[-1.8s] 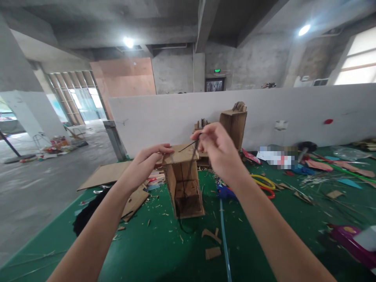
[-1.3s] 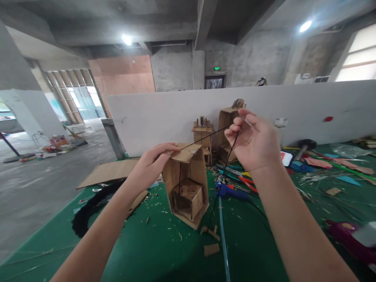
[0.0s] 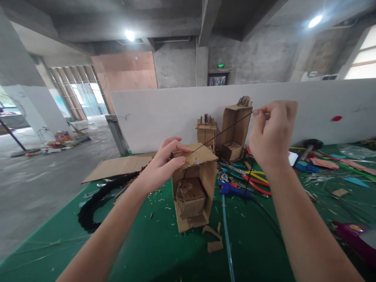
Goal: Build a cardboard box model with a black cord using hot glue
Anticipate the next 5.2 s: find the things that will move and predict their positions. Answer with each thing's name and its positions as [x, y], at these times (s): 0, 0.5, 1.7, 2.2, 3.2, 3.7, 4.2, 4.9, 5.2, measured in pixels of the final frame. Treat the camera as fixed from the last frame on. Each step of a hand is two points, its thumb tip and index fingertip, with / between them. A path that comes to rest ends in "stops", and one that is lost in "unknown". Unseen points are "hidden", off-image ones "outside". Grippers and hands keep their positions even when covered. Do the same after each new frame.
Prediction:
cardboard box model: [194, 186] [194, 186] [191, 187] [188, 182] [185, 170] [187, 171] [187, 167] [182, 172] [181, 173]
black cord: [229, 127] [235, 125] [242, 125] [196, 153] [196, 153] [186, 165] [185, 164] [181, 168] [181, 169]
left hand: [182, 157]/[189, 155] [182, 157]/[191, 154] [182, 157]/[187, 155] [185, 155]/[183, 151] [178, 157]/[183, 146] [177, 163]/[182, 144] [177, 192]/[184, 183] [171, 196]/[177, 190] [171, 197]/[178, 191]
right hand: [259, 113]/[254, 113] [266, 108]/[260, 110] [280, 97]/[270, 101] [228, 135]/[224, 132] [186, 183]/[185, 182] [185, 187]/[183, 183] [189, 188]/[181, 178] [183, 194]/[184, 197] [184, 195]/[177, 188]

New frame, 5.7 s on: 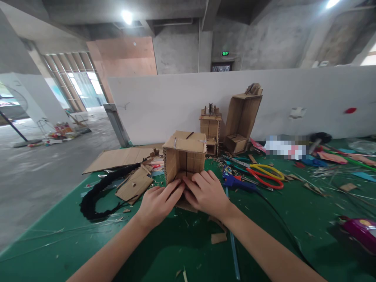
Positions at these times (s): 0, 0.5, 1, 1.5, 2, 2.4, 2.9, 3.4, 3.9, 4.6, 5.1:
cardboard box model: [185, 164] [185, 165] [183, 169] [183, 169] [183, 168] [183, 169] [184, 170] [184, 171] [183, 173] [184, 171] [183, 168]
black cord: [186, 161] [186, 161] [185, 165] [187, 164] [187, 165] [191, 169] [188, 164] [191, 172] [191, 172] [183, 170] [185, 168]
blue hot glue gun: [237, 183] [237, 183] [237, 183] [238, 186] [241, 206] [241, 207] [238, 210] [235, 216] [240, 214] [248, 212] [248, 212]
left hand: [175, 193]/[183, 185] [175, 192]/[181, 185] [178, 190]/[185, 183] [178, 187]/[186, 181] [168, 187]/[187, 185] [174, 179]/[172, 185] [166, 181]/[185, 178] [166, 155]/[162, 113] [184, 157]/[183, 140] [182, 152]/[184, 139] [176, 205]/[181, 195]
right hand: [186, 189]/[184, 179] [190, 194]/[185, 182] [243, 186]/[240, 173] [246, 189]/[236, 178] [235, 213]/[228, 199] [230, 215]/[225, 196] [226, 216]/[221, 199] [247, 216]/[232, 206] [207, 212]/[193, 191] [184, 200]/[183, 187] [187, 202]/[182, 188]

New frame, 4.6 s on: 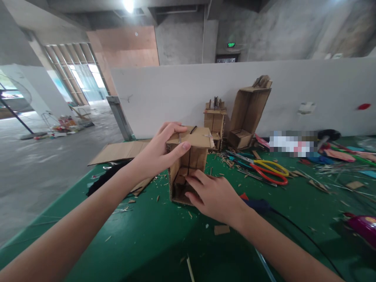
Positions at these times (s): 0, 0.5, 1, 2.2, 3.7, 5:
blue hot glue gun: [256, 206] [256, 206] [256, 206] [256, 206] [256, 206] [236, 187]
left hand: [188, 144]/[189, 131] [181, 196]/[186, 187] [178, 190]/[189, 172] [173, 195]/[184, 172] [176, 187]/[187, 170] [177, 186]/[187, 169]
right hand: [189, 192]/[187, 180] [191, 194]/[186, 181] [192, 196]/[186, 181] [191, 193]/[186, 180] [194, 192]/[186, 182] [224, 199]/[224, 202]

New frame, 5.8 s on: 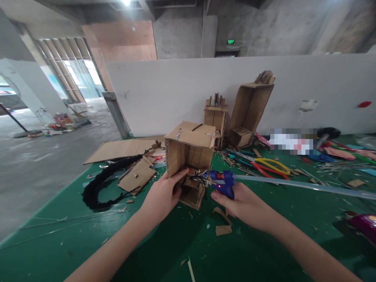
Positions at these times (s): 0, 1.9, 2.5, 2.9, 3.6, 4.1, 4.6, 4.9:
blue hot glue gun: [220, 181] [287, 186] [262, 190] [271, 194] stops
right hand: [212, 191]/[215, 198] [273, 192]/[271, 186] [272, 196]/[268, 181] [215, 202]/[202, 186] [193, 191]/[186, 179] [195, 187]/[190, 178] [194, 178]/[186, 176] [190, 185]/[184, 179]

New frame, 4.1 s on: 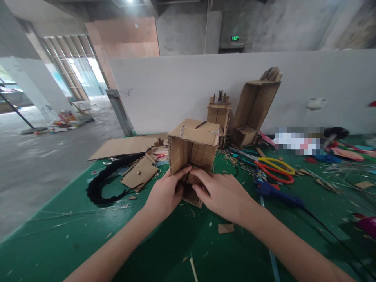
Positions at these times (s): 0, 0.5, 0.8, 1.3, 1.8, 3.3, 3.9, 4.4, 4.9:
blue hot glue gun: [277, 193] [277, 193] [277, 193] [277, 193] [277, 193] [277, 193] [270, 190] [266, 188] [254, 186]
right hand: [198, 185]/[193, 176] [198, 176]/[189, 173] [194, 182]/[187, 177] [193, 184]/[187, 177] [192, 183]/[190, 183] [201, 182]/[210, 186] [237, 184]/[249, 195] [284, 198]/[270, 182] unknown

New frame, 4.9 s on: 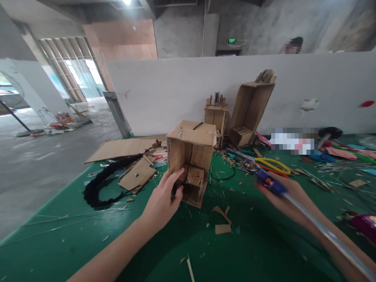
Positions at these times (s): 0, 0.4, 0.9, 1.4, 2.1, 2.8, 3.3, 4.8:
blue hot glue gun: [249, 186] [232, 184] [223, 183] [226, 183] [226, 185] [228, 190] [224, 183] [223, 185]
left hand: [178, 188]/[181, 170] [176, 187]/[172, 169] [178, 191]/[185, 185] [178, 193]/[186, 185] [178, 189]/[180, 182] [177, 188]/[180, 182] [177, 188]/[179, 182] [177, 188]/[179, 179]

